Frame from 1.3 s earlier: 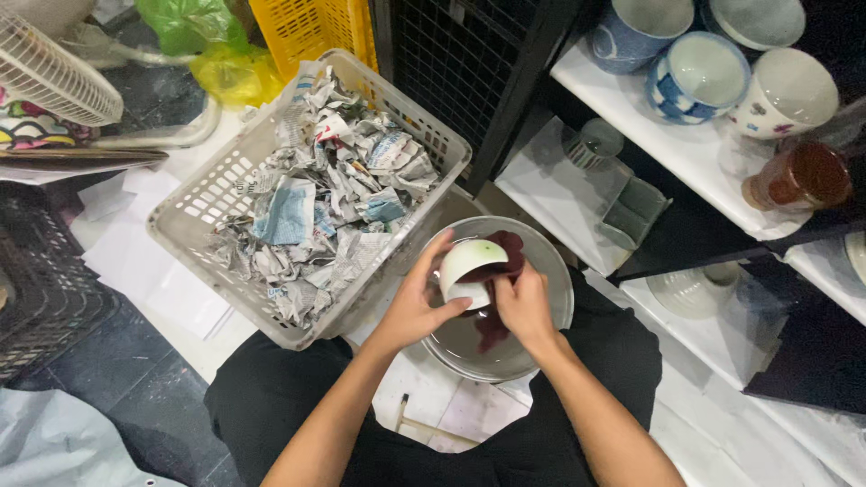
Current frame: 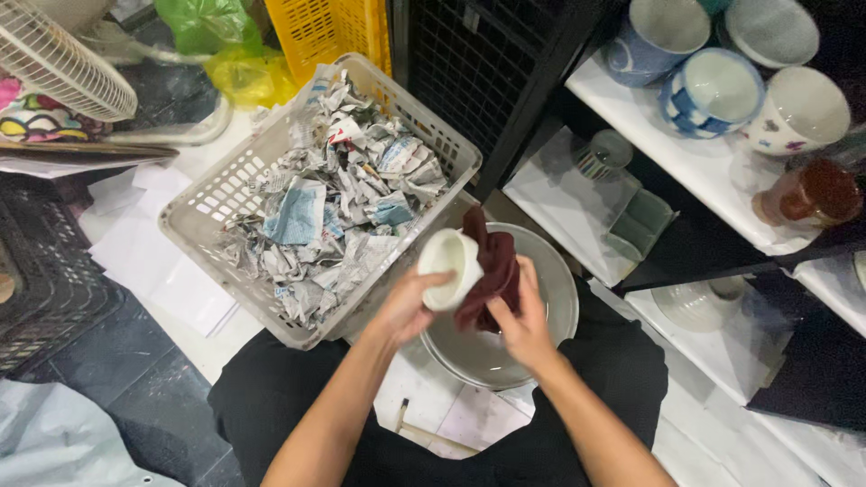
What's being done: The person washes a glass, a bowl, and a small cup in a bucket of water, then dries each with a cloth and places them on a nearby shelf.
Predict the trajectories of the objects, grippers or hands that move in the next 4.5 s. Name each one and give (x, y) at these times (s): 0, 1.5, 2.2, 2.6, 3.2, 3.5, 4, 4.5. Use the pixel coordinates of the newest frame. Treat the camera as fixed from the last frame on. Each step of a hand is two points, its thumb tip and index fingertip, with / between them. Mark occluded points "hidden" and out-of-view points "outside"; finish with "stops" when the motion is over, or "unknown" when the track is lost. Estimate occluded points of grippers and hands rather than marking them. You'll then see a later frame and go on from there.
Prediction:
white ceramic bowl: (449, 269) (426, 269) (431, 283) (440, 279) (469, 307) (447, 281) (467, 282) (542, 257)
maroon cloth: (489, 273) (482, 298) (485, 296) (489, 296) (502, 306) (474, 294) (498, 307) (538, 307)
left hand: (449, 267)/(459, 251) (456, 280)/(467, 267) (452, 291)/(465, 287) (451, 285)/(462, 276) (470, 302)/(478, 291) (462, 293)/(464, 284) (455, 271)/(446, 263) (524, 258)/(515, 233)
right hand: (490, 297)/(495, 267) (478, 305)/(475, 271) (476, 322)/(478, 304) (478, 314)/(481, 292) (518, 292)/(481, 279) (480, 307)/(475, 293) (523, 282)/(502, 274) (572, 274)/(545, 268)

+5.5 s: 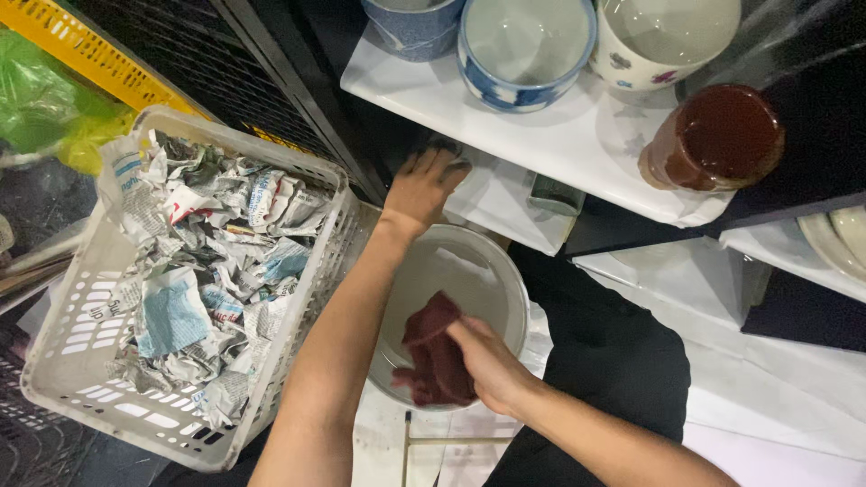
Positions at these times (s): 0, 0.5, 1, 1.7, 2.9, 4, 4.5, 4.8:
white ceramic bowl: (444, 149) (429, 162) stops
maroon cloth: (436, 354) (437, 351) (418, 332) (442, 302) (244, 336) (250, 298) (276, 307) (305, 316)
small striped cup: hidden hidden hidden hidden (392, 377) hidden hidden (415, 359)
left hand: (453, 198)/(466, 165) (504, 125)/(477, 104) (481, 154)/(475, 128) (525, 176)/(514, 133) (409, 407)/(375, 342) (415, 362)/(408, 343) (422, 377)/(408, 352) (435, 372)/(397, 331)
right hand: (443, 316)/(422, 325) (435, 312)/(415, 305) (419, 322)/(401, 331) (449, 291)/(436, 283) (323, 324)/(322, 305) (249, 341)/(244, 330) (294, 342)/(297, 333) (408, 326)/(408, 322)

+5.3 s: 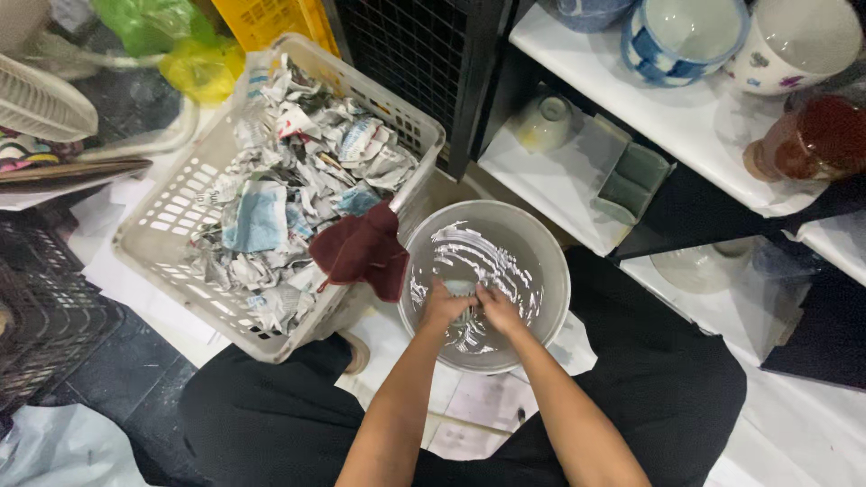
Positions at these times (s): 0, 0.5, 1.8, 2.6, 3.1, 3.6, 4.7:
small striped cup: (463, 294) (471, 314) (469, 320) (468, 319) (471, 303) (470, 294) (479, 280)
left hand: (478, 302)/(439, 277) (482, 306)/(459, 288) (478, 315)/(469, 310) (469, 338)/(452, 311) (482, 329)/(464, 288) (463, 266)/(455, 268) (490, 282)/(472, 261)
right hand: (477, 283)/(478, 286) (479, 278)/(476, 287) (460, 292)/(452, 301) (459, 303)/(468, 310) (472, 287)/(477, 303) (475, 265)/(475, 279) (502, 267)/(494, 272)

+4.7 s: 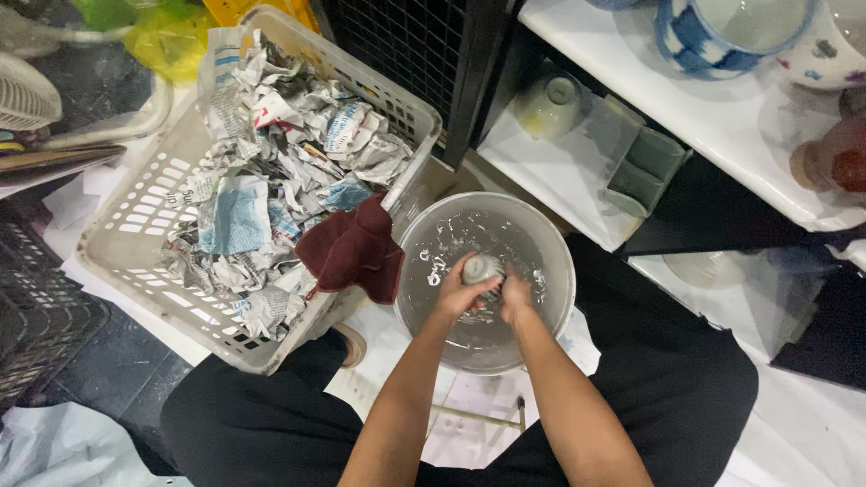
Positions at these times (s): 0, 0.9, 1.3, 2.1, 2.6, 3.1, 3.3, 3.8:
small striped cup: (482, 275) (481, 279) (473, 289) (465, 278) (468, 279) (465, 292) (466, 296) (467, 285)
left hand: (494, 279)/(474, 255) (490, 280)/(469, 257) (466, 263)/(465, 269) (454, 258)/(461, 267) (456, 259)/(465, 265) (456, 271)/(459, 281) (458, 275)/(461, 283) (479, 291)/(458, 273)
right hand: (505, 260)/(496, 265) (504, 255)/(495, 260) (475, 263)/(480, 268) (478, 264)/(479, 262) (483, 263)/(483, 261) (472, 267)/(480, 270) (467, 279)/(477, 268) (456, 316)/(480, 262)

